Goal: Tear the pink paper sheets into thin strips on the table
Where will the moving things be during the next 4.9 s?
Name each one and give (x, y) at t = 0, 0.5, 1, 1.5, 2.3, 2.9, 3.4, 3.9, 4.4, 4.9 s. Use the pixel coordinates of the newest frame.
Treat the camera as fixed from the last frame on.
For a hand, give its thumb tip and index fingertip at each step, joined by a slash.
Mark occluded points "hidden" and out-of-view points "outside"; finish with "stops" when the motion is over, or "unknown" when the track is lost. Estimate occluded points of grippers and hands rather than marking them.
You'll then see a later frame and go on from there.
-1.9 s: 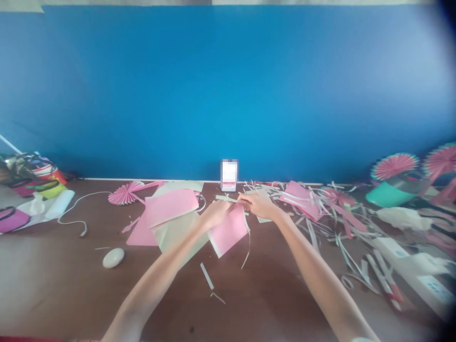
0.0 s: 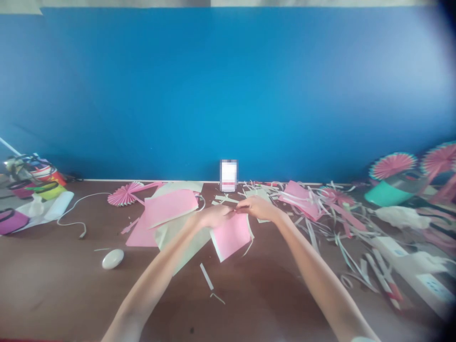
pink paper sheet with pale green backing: (232, 234) (231, 231) (232, 228) (233, 226) (237, 225) (236, 224) (233, 225) (231, 227) (229, 227) (229, 224)
left hand: (236, 211)/(235, 218) (237, 211)/(237, 216) (235, 211)/(231, 218) (233, 210)/(229, 219) (236, 208)/(231, 216) (232, 211)/(226, 217) (233, 212)/(233, 215) (232, 214)/(232, 217) (235, 212)/(232, 215) (226, 211)/(231, 209)

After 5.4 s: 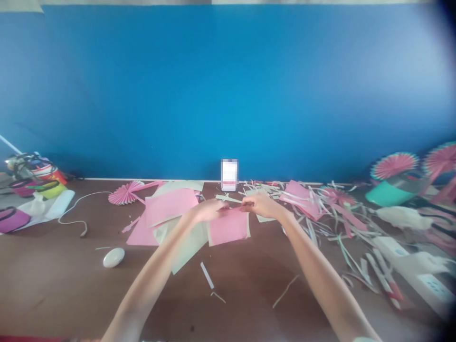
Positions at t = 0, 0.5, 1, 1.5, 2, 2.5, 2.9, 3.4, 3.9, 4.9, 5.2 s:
left hand: (229, 212)/(229, 212) (232, 212)/(227, 220) (237, 211)/(235, 215) (235, 210)/(234, 215) (233, 213)/(234, 219) (233, 208)/(231, 213) (232, 210)/(235, 211) (234, 211)/(231, 213) (234, 211)/(230, 214) (226, 215)/(228, 219) (229, 219)/(224, 222)

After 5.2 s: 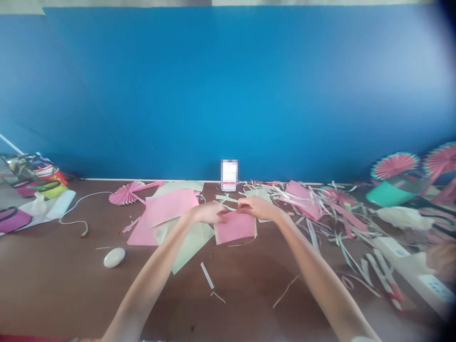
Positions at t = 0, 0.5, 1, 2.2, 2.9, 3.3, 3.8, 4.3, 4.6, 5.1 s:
pink paper sheet with pale green backing: (235, 226) (232, 225) (232, 228) (230, 220) (227, 219) (229, 223) stops
right hand: (238, 210)/(243, 213) (241, 213)/(237, 213) (247, 208)/(233, 211) (240, 204)/(237, 207) (238, 208)/(237, 210) (238, 206)/(239, 211) (237, 208)/(236, 212) (237, 210)/(237, 213) stops

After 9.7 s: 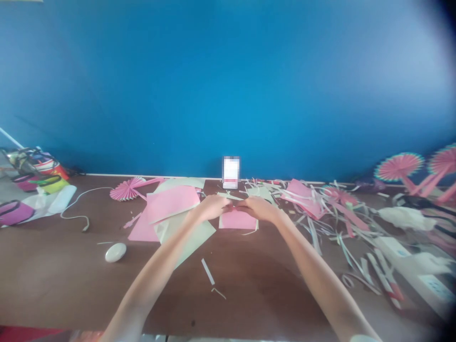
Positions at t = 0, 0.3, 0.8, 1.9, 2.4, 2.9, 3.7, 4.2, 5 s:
pink paper sheet with pale green backing: (238, 219) (237, 221) (238, 221) (236, 219) (233, 214) (230, 213) (229, 217) (227, 220) (229, 223)
left hand: (233, 209)/(230, 213) (232, 211)/(229, 214) (231, 210)/(229, 214) (230, 207)/(235, 204) (230, 202)/(229, 201) (226, 202)/(225, 203) (236, 209)/(231, 203) (234, 208)/(232, 206) (240, 213)/(235, 204)
right hand: (238, 207)/(236, 210) (236, 210)/(234, 212) (235, 211)/(234, 213) (237, 207)/(237, 206) (239, 201)/(239, 200) (240, 204)/(236, 200) (240, 205)/(237, 196) (240, 205)/(236, 199) (236, 206)/(234, 191)

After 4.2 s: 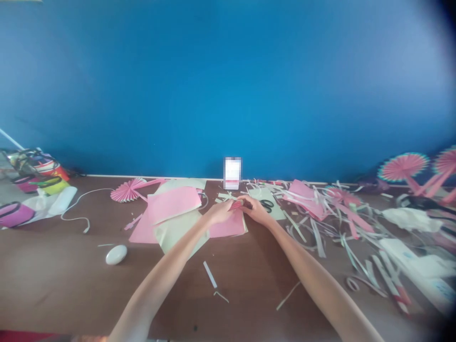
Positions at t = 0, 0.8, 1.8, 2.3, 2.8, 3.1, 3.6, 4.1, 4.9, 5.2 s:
left hand: (236, 209)/(234, 207) (242, 214)/(237, 205) (237, 197)/(235, 204) (236, 197)/(235, 201) (234, 199)/(232, 207) (238, 202)/(236, 209) (240, 201)/(240, 204) (237, 200)/(234, 202) (238, 206)/(233, 211) (239, 208)/(235, 211)
right hand: (241, 206)/(238, 200) (238, 207)/(235, 192) (239, 200)/(239, 190) (237, 202)/(237, 189) (235, 205)/(232, 194) (238, 206)/(232, 197) (240, 202)/(233, 197) (246, 196)/(243, 196) (242, 201)/(239, 201) (240, 204)/(236, 205)

